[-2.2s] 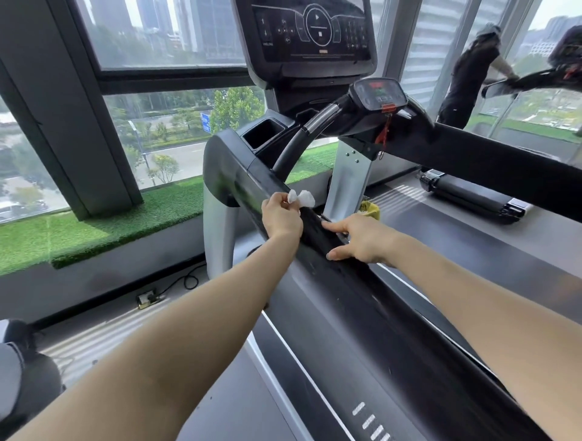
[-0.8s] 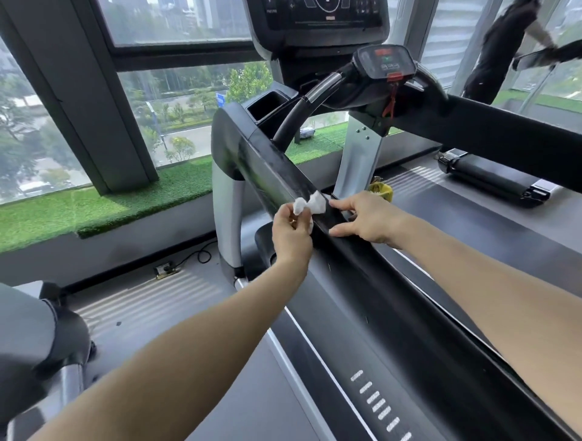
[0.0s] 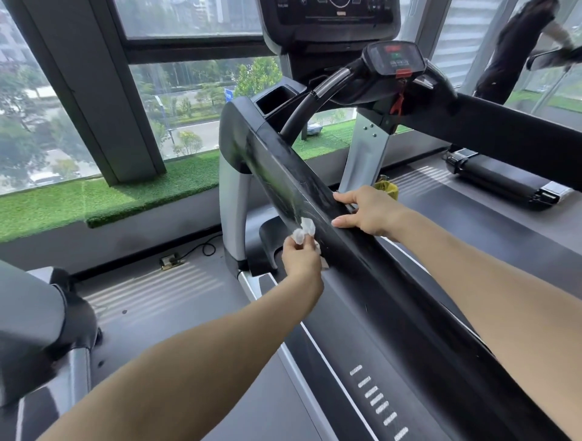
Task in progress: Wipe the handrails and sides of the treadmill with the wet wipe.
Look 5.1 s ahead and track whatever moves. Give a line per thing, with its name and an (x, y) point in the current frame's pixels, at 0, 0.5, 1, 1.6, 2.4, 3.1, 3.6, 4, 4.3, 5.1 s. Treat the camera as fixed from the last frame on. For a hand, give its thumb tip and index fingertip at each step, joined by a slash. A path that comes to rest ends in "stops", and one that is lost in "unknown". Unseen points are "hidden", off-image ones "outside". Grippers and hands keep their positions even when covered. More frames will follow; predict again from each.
white wet wipe: (305, 231) (299, 240) (290, 228) (286, 236) (291, 238) (301, 217) (345, 255) (335, 213) (348, 219) (376, 267)
left hand: (309, 236)/(312, 237) (302, 240)/(306, 241) (293, 230)/(296, 235) (292, 235)/(294, 233) (295, 236)/(297, 238) (303, 222)/(303, 223) (342, 263)/(347, 269) (327, 219)/(335, 226) (337, 221)/(343, 231) (367, 273)/(372, 283)
right hand: (331, 223)/(333, 191) (331, 223)/(334, 192) (329, 222)/(333, 191) (308, 202)/(318, 173) (307, 204)/(317, 174) (335, 221)/(333, 193) (367, 257)/(360, 223) (373, 262)/(366, 226) (374, 264)/(362, 235) (395, 283)/(382, 248)

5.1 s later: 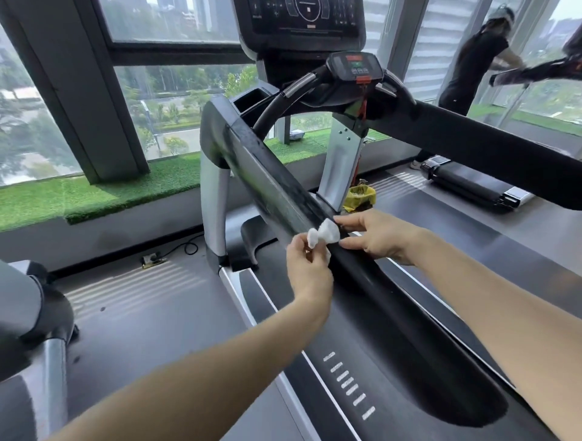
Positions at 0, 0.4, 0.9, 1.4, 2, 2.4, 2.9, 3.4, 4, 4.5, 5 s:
white wet wipe: (324, 233) (289, 202) (304, 244) (323, 257) (318, 208) (313, 238) (307, 256) (287, 253) (270, 232) (268, 227) (337, 306)
left hand: (317, 239)/(320, 245) (289, 211)/(291, 218) (306, 250)/(310, 256) (323, 264)/(328, 267) (311, 212)/(315, 217) (311, 245)/(316, 249) (307, 263)/(310, 263) (292, 254)/(294, 254) (272, 233)/(278, 233) (273, 230)/(275, 228) (341, 308)/(346, 305)
right hand: (338, 245)/(331, 219) (342, 242)/(333, 218) (362, 265)/(348, 234) (356, 266)/(341, 253) (351, 243)/(337, 232) (327, 240)/(321, 220) (308, 222)/(312, 221) (306, 218)/(307, 212) (308, 215)/(316, 192) (306, 213)/(311, 196) (341, 248)/(334, 219)

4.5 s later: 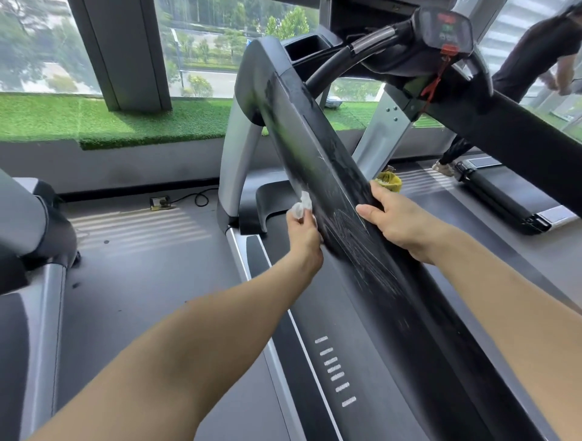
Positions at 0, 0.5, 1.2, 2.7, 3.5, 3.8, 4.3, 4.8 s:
white wet wipe: (302, 206) (371, 320) (440, 376) (406, 414) (339, 277) (354, 287) (386, 284) (492, 355)
left hand: (307, 210)/(310, 209) (376, 323)/(382, 321) (434, 377)/(450, 387) (406, 400)/(418, 405) (345, 279)/(348, 279) (364, 282)/(367, 294) (387, 291)/(385, 286) (479, 364)/(469, 352)
right hand: (358, 203)/(365, 183) (397, 258)/(393, 218) (488, 383)/(467, 346) (484, 374)/(461, 322) (463, 356)/(442, 313) (465, 352)/(441, 314) (474, 356)/(447, 327) outside/(523, 434)

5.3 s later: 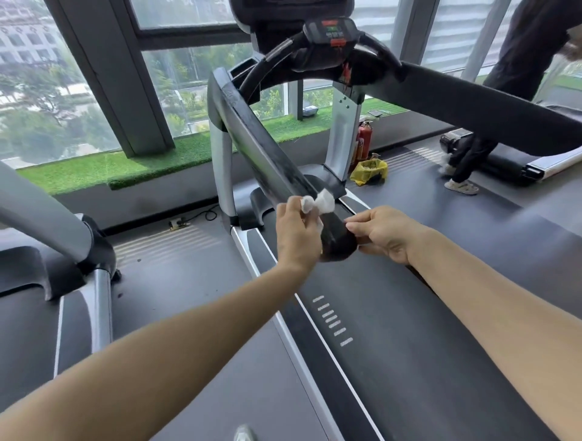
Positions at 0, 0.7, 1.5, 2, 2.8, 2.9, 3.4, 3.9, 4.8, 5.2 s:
white wet wipe: (317, 203) (214, 132) (240, 123) (267, 169) (309, 246) (283, 218) (231, 172) (224, 127) (251, 144) (274, 175)
left hand: (312, 205)/(313, 209) (213, 133)/(213, 136) (240, 130)/(238, 123) (266, 173)/(267, 166) (307, 236)/(307, 240) (281, 213)/(281, 215) (234, 160)/(226, 165) (220, 128)/(222, 130) (248, 154)/(251, 146) (269, 186)/(273, 184)
right hand: (346, 226)/(336, 227) (268, 138)/(268, 136) (267, 122)/(262, 124) (281, 143)/(275, 145) (304, 173)/(299, 172) (300, 167)/(296, 167) (257, 137)/(254, 139) (254, 114)/(250, 118) (268, 132)/(262, 132) (284, 153)/(279, 152)

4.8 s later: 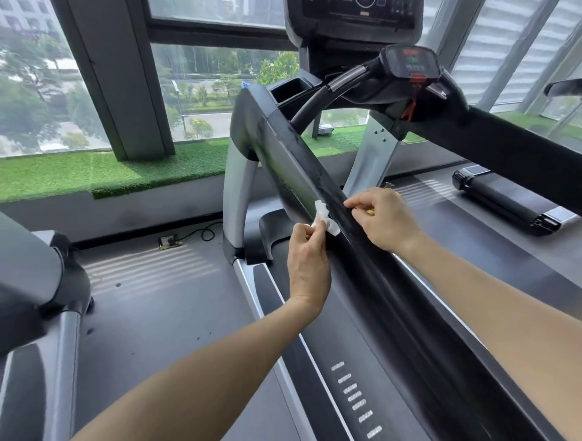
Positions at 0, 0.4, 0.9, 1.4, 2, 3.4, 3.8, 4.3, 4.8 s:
white wet wipe: (325, 217) (375, 289) (473, 440) (297, 253) (274, 170) (439, 389) outside (400, 405) (298, 255)
left hand: (320, 233)/(323, 220) (366, 306)/(370, 302) outside (288, 267)/(292, 259) (268, 179)/(272, 176) (424, 389)/(447, 394) outside (401, 392)/(405, 384) (282, 268)/(279, 258)
right hand: (356, 208)/(344, 204) (399, 259)/(383, 251) (440, 321)/(419, 306) (359, 242)/(344, 238) (323, 168)/(313, 169) (473, 329)/(446, 326) (522, 388)/(489, 381) (404, 415)/(378, 357) (301, 235)/(292, 239)

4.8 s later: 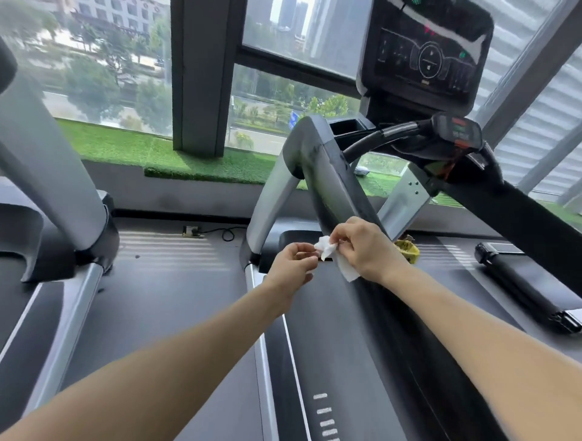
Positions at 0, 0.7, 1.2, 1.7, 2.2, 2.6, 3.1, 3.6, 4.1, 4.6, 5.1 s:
white wet wipe: (333, 254) (320, 218) (349, 272) (414, 439) outside outside outside outside outside outside outside
left hand: (315, 262)/(317, 253) (318, 260)/(321, 250) (341, 299)/(345, 285) (385, 401)/(383, 372) (374, 418)/(380, 395) outside/(404, 414) outside outside outside outside outside
right hand: (340, 238)/(331, 240) (324, 214)/(321, 211) (351, 266)/(346, 268) (402, 422)/(391, 415) outside outside outside outside outside outside outside

